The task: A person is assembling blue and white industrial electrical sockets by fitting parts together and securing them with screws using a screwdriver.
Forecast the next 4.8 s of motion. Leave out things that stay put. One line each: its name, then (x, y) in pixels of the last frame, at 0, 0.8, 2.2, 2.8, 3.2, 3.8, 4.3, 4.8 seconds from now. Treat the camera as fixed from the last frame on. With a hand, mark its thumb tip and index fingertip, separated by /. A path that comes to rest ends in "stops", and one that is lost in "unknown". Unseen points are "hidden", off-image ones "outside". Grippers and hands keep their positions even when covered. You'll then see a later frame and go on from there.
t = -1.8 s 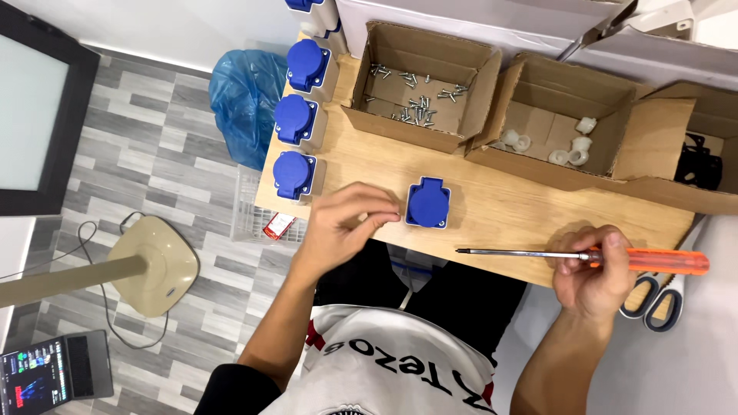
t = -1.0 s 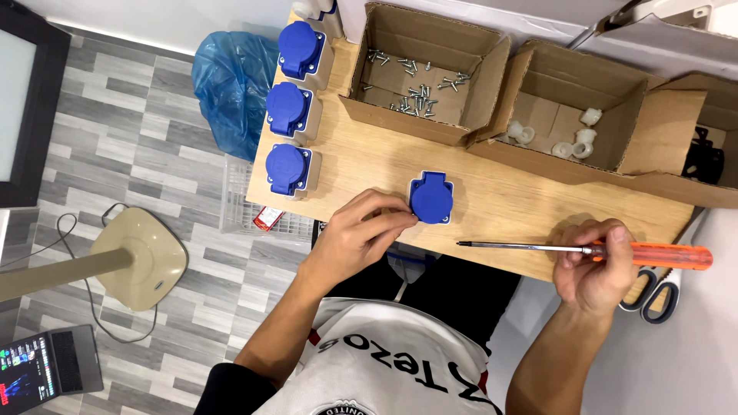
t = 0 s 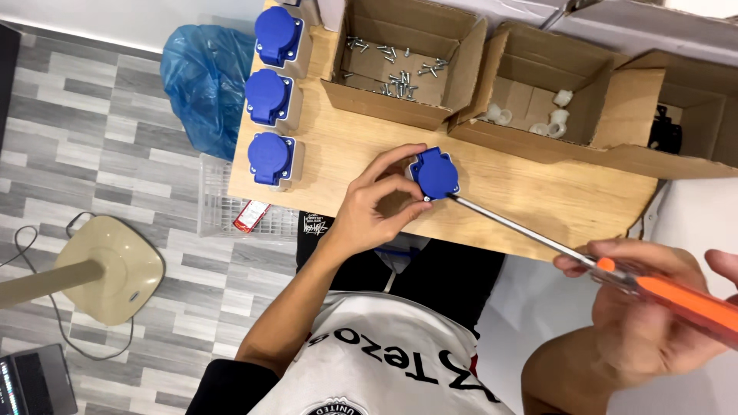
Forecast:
orange-handled screwdriver: (605, 271) (568, 257) (475, 197) (472, 191) (476, 191) (484, 192) (480, 194) (473, 186)
right hand: (641, 302)/(727, 279) (593, 278)/(638, 250) (498, 202)/(538, 165) (473, 198)/(540, 154) (478, 201)/(543, 150) (483, 190)/(543, 157) (471, 201)/(543, 151) (487, 195)/(549, 131)

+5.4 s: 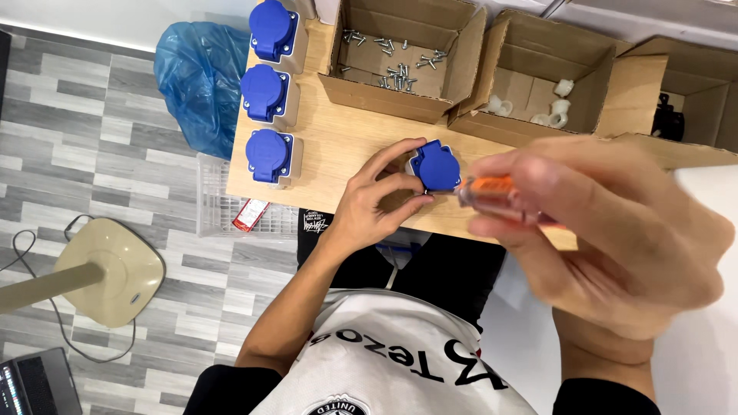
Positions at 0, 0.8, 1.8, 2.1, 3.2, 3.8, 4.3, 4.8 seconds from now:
orange-handled screwdriver: (473, 193) (470, 197) (475, 203) (471, 199) (490, 218) (511, 261) (556, 184) (501, 204)
left hand: (431, 196)/(423, 192) (430, 198)/(423, 192) (430, 197)/(424, 192) (429, 197)/(422, 191) (426, 201)/(411, 189) (427, 202)/(412, 192) (412, 204)/(381, 144) (452, 180)/(454, 172)
right hand: (489, 185)/(545, 134) (490, 209)/(578, 116) (491, 208)/(535, 188) (482, 200)/(524, 167) (524, 248)/(585, 208) (516, 284)/(520, 244) (601, 202)/(654, 178) (514, 231)/(541, 206)

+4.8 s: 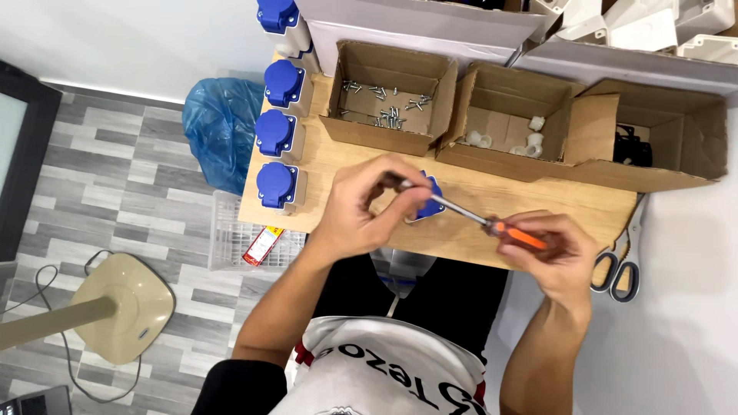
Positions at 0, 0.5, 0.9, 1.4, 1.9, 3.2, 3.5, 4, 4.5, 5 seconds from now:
orange-handled screwdriver: (487, 224) (534, 179) (523, 181) (518, 180) (513, 184) (511, 181) stops
small silver screw: hidden hidden hidden hidden hidden hidden hidden (359, 170) (374, 177) (391, 184)
left hand: (430, 194)/(432, 188) (400, 86)/(389, 77) (379, 87)/(395, 87) (375, 91)/(393, 95) (425, 152)/(422, 145) (361, 179)/(367, 161) (367, 176)/(375, 169) (368, 181)/(367, 162) (369, 175)/(375, 174) (396, 184)/(389, 170)
right hand: (501, 248)/(523, 224) (509, 200)/(517, 210) (504, 201)/(512, 209) (501, 201)/(511, 209) (496, 203)/(508, 216) (494, 202)/(505, 214) stops

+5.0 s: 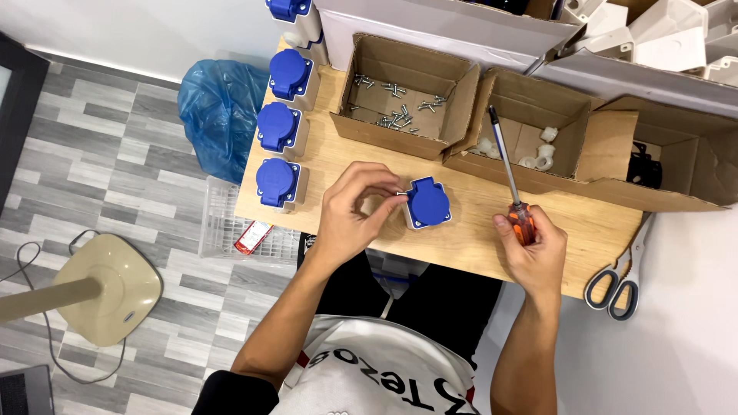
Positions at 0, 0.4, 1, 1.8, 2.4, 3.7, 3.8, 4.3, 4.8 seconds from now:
orange-handled screwdriver: (514, 195) (514, 196) (512, 196) (527, 209) (573, 279) (536, 264) (530, 267) (463, 237) (458, 235)
blue and white socket: (428, 203) (428, 203) (428, 203) (431, 217) stops
small silver screw: (417, 224) (417, 224) (417, 224) (433, 239) (447, 237) hidden hidden hidden hidden
small silver screw: (400, 194) (410, 193) (413, 193) (411, 216) (418, 231) (422, 236) stops
left hand: (405, 194)/(399, 179) (409, 194)/(407, 181) (411, 198)/(411, 179) (417, 231)/(410, 198) (423, 238)/(421, 231) (424, 239)/(418, 225) stops
right hand: (497, 216)/(509, 230) (497, 216)/(508, 229) (495, 217)/(508, 229) (517, 244)/(534, 217) (642, 320)/(698, 313) (589, 294)/(663, 262) (576, 304)/(646, 270) (490, 246)/(474, 214) (444, 253)/(474, 227)

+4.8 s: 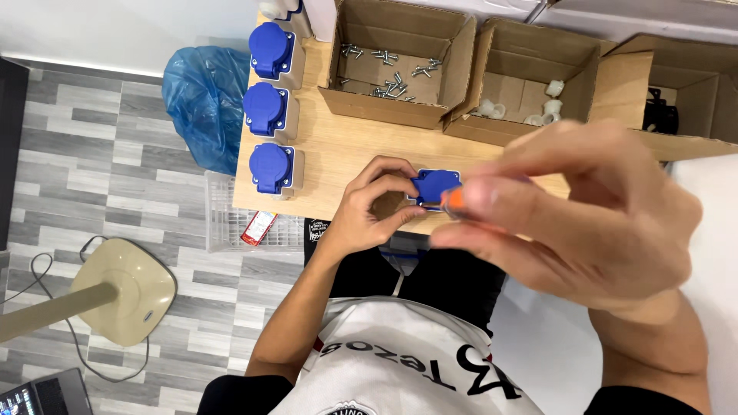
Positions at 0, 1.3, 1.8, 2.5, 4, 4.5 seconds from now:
right hand: (442, 222)/(472, 189) (460, 205)/(492, 150) (471, 200)/(486, 142) (457, 216)/(494, 158) (468, 208)/(507, 143) (456, 213)/(515, 156)

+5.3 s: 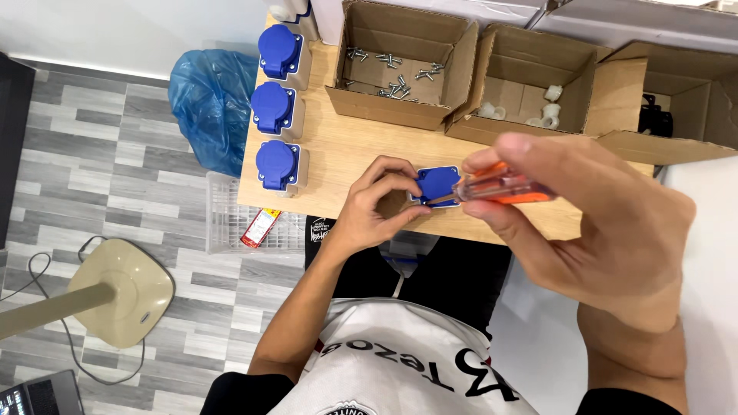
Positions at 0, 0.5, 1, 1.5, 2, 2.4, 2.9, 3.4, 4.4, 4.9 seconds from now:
orange-handled screwdriver: (470, 190) (632, 154) (615, 167) (572, 141) (564, 136) stops
blue and white socket: (437, 186) (439, 187) (436, 183) (436, 183) (436, 183) (436, 183) (439, 184) (439, 186) (448, 190) (452, 190)
small silver screw: hidden (457, 201) (454, 196) (454, 196) (454, 196) (454, 196) (456, 199) (457, 198) (471, 192) (475, 186)
small silver screw: (426, 203) (425, 203) (424, 199) (424, 199) (424, 199) (424, 199) (426, 200) (428, 203) (446, 210) (455, 210)
small silver screw: hidden hidden hidden hidden hidden hidden (429, 166) (428, 170) (429, 188) (434, 194)
left hand: (429, 210)/(421, 193) (428, 211)/(419, 194) (423, 97)/(424, 89) (378, 63)/(387, 65) (377, 64)/(390, 68) (440, 71)/(453, 67) (425, 171)/(428, 165) (420, 172)/(430, 168) (419, 196)/(428, 194) (427, 198)/(433, 196)
right hand: (474, 199)/(498, 151) outside/(711, 142) (607, 211)/(605, 160) (536, 189)/(553, 168) (536, 188)/(545, 164) (538, 191)/(549, 168) (538, 186)/(548, 159) stops

